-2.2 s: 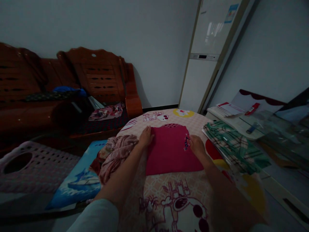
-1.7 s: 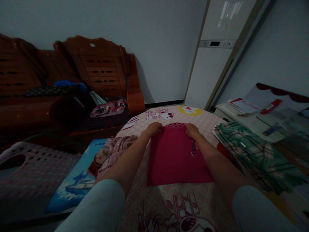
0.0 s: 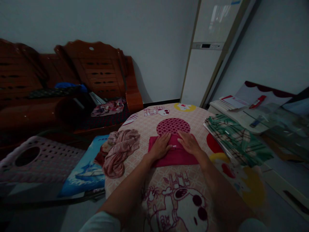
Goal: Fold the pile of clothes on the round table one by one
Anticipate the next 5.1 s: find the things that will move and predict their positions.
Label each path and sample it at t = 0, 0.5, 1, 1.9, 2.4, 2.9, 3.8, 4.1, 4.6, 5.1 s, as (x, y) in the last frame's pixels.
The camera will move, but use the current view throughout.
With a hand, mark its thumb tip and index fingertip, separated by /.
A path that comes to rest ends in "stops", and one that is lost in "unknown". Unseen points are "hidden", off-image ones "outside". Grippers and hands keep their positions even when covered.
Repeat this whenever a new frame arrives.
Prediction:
magenta shirt: (173, 152) (171, 152) (173, 151) (172, 150) (210, 137) (243, 135) (247, 149) stops
pink and red floral top: (119, 150) (119, 150) (119, 150) (119, 150) (119, 150) (119, 150) (129, 153) (133, 153) (161, 173) (167, 172)
left hand: (171, 143)/(172, 134) (160, 139)/(159, 131) (154, 139)/(151, 138) (156, 145)/(155, 143) (184, 118)/(186, 115) (206, 130)/(210, 122) unknown
right hand: (179, 139)/(177, 132) (179, 143)/(178, 134) (195, 137)/(193, 135) (190, 141)/(191, 140) (232, 139)/(236, 140) (264, 154)/(272, 150) (186, 174)/(183, 166) (183, 177)/(181, 168) (195, 171)/(192, 164) (206, 169)/(204, 164)

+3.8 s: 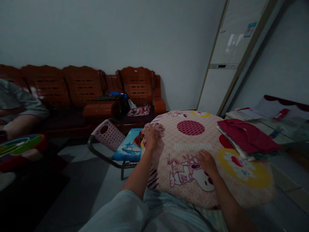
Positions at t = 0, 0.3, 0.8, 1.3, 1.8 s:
pink and red floral top: (159, 135) (161, 137) (180, 153) (184, 155) (180, 155)
right hand: (199, 156)/(197, 153) (197, 156)/(195, 152) (206, 152)/(204, 150) (216, 154)/(214, 152) (198, 156)/(202, 147)

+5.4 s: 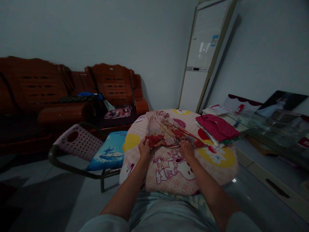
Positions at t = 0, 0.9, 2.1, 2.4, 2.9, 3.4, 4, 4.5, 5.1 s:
pink and red floral top: (169, 131) (168, 136) (172, 136) (173, 137) (174, 139) (171, 144) (172, 144) stops
left hand: (149, 140)/(150, 141) (144, 150)/(145, 145) (164, 150)/(164, 143) (164, 150)/(164, 143) (166, 142)/(165, 137) stops
right hand: (182, 146)/(178, 146) (189, 155)/(187, 157) (216, 137)/(216, 134) (220, 144)/(218, 140) (192, 129)/(190, 130) (182, 124)/(181, 125) (186, 121)/(187, 121) (190, 116)/(190, 117) (183, 127)/(182, 125)

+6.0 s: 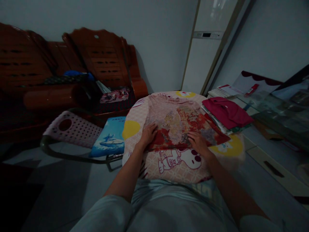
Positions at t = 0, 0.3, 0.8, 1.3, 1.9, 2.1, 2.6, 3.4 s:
left hand: (156, 131)/(158, 126) (150, 133)/(151, 129) (168, 149)/(170, 148) (167, 143)/(169, 144) (163, 140)/(168, 139) (160, 140)/(163, 138) (144, 147)/(149, 139) (175, 152)/(178, 149)
right hand: (188, 138)/(184, 135) (177, 147)/(175, 148) (179, 143)/(177, 146) (178, 146)/(175, 147) (181, 142)/(176, 141) (180, 140)/(177, 141) (179, 142)/(177, 143) (179, 143)/(176, 144)

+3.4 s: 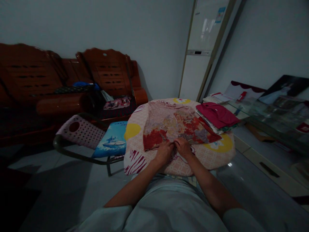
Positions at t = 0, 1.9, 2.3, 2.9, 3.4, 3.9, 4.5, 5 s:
left hand: (172, 149)/(175, 147) (171, 153)/(174, 153) (172, 151)/(174, 152) (183, 151)/(187, 149) (191, 146)/(192, 144) (177, 149)/(180, 149) (147, 148)/(152, 150) (145, 138)/(144, 137)

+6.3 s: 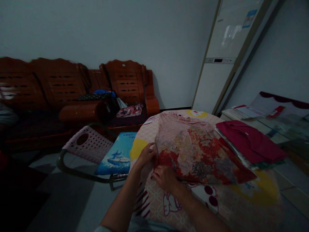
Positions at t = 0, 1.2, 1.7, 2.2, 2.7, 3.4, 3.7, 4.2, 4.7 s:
pink and red floral top: (195, 149) (200, 148) (204, 149) (203, 147) (201, 146) (201, 148) (201, 149) (188, 150) (188, 152)
left hand: (155, 152)/(155, 143) (174, 122)/(176, 120) (184, 125)/(185, 122) (175, 142)/(176, 136) (174, 146)/(177, 142) (175, 135)/(174, 128) (175, 130)/(175, 126) unknown
right hand: (152, 175)/(154, 179) (189, 170)/(184, 169) (201, 172)/(195, 167) (198, 167)/(193, 167) (187, 177)/(183, 177) (185, 181)/(182, 180) (185, 180)/(182, 181) (161, 186)/(156, 186) (160, 190)/(157, 193)

